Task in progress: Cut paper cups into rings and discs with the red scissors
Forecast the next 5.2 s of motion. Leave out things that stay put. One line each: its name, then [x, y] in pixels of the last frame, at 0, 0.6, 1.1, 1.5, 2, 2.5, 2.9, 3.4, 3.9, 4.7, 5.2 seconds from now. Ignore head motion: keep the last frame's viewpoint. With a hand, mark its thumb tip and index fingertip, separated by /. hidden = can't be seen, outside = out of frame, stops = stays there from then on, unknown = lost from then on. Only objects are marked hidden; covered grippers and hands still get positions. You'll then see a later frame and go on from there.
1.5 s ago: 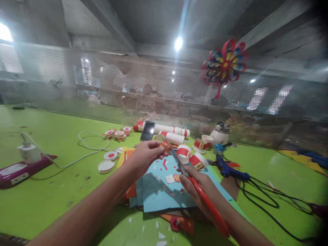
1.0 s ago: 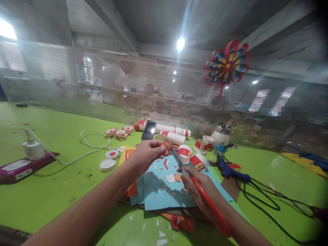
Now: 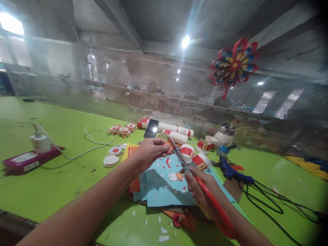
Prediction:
red-handled scissors: [192, 176] [191, 175] [191, 176] [193, 172] [199, 166] [205, 166] [204, 166] [203, 166] [202, 165] [203, 165] [205, 163]
orange printed paper cutout: [169, 146] [169, 148] [166, 150] [164, 151] [152, 149] [153, 155] [154, 160] hidden hidden hidden hidden
white-backed orange paper cutout: [173, 176] [173, 176] [173, 176] [173, 176] [173, 176] [173, 176] [171, 172] [169, 165] [152, 152] hidden hidden
left hand: [174, 148]/[170, 150] [174, 149]/[170, 151] [170, 152]/[167, 151] [161, 141]/[165, 148] [156, 154]/[157, 152] [163, 160]/[163, 159] [175, 180]/[172, 185] [168, 164]/[168, 164] [150, 154]/[155, 149] [159, 156]/[161, 153] [178, 178]/[180, 176]
right hand: [184, 172]/[183, 183] [183, 171]/[186, 185] [181, 170]/[187, 185] [183, 168]/[190, 182] [191, 162]/[197, 177] [194, 159]/[202, 175] [193, 160]/[201, 175] [192, 161]/[200, 174] [192, 162]/[198, 174] [192, 161]/[198, 173] [196, 159]/[200, 172]

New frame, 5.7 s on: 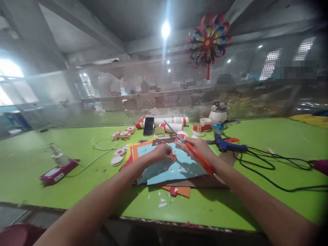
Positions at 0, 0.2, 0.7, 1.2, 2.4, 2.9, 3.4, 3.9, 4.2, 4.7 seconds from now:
red-handled scissors: [187, 144] [185, 142] [183, 146] [187, 144] [189, 140] [187, 141] [182, 142] [181, 145] stops
orange printed paper cutout: [173, 156] [157, 144] hidden hidden hidden hidden hidden hidden hidden hidden
small red and white cup scrap: hidden hidden hidden hidden hidden [164, 146] [170, 152] [172, 161] [170, 155] [171, 147]
left hand: [172, 161]/[169, 158] [158, 147]/[155, 146] unknown
right hand: [176, 143]/[184, 152] [177, 143]/[182, 151] [175, 147]/[181, 153] [179, 143]/[181, 147] [184, 143]/[183, 140] [182, 147]/[183, 148] [173, 148]/[175, 152] [174, 154]/[170, 148] [173, 152]/[174, 155] [174, 154]/[170, 144]

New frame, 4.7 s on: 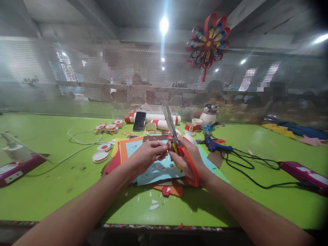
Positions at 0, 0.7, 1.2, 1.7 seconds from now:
red-handled scissors: [177, 143] [173, 151] [179, 143] [179, 143]
right hand: [170, 152]/[167, 141] [171, 152]/[167, 139] [170, 148]/[171, 146] [169, 152]/[168, 143]

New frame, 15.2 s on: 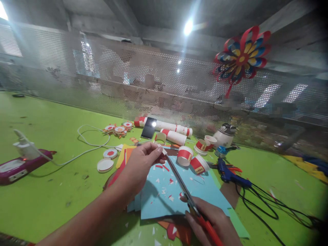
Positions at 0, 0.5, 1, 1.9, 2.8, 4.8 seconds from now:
right hand: [188, 212]/[180, 206] [189, 213]/[180, 204] [188, 213]/[179, 201] [187, 213]/[179, 203] [191, 215]/[179, 204] [193, 218]/[179, 208]

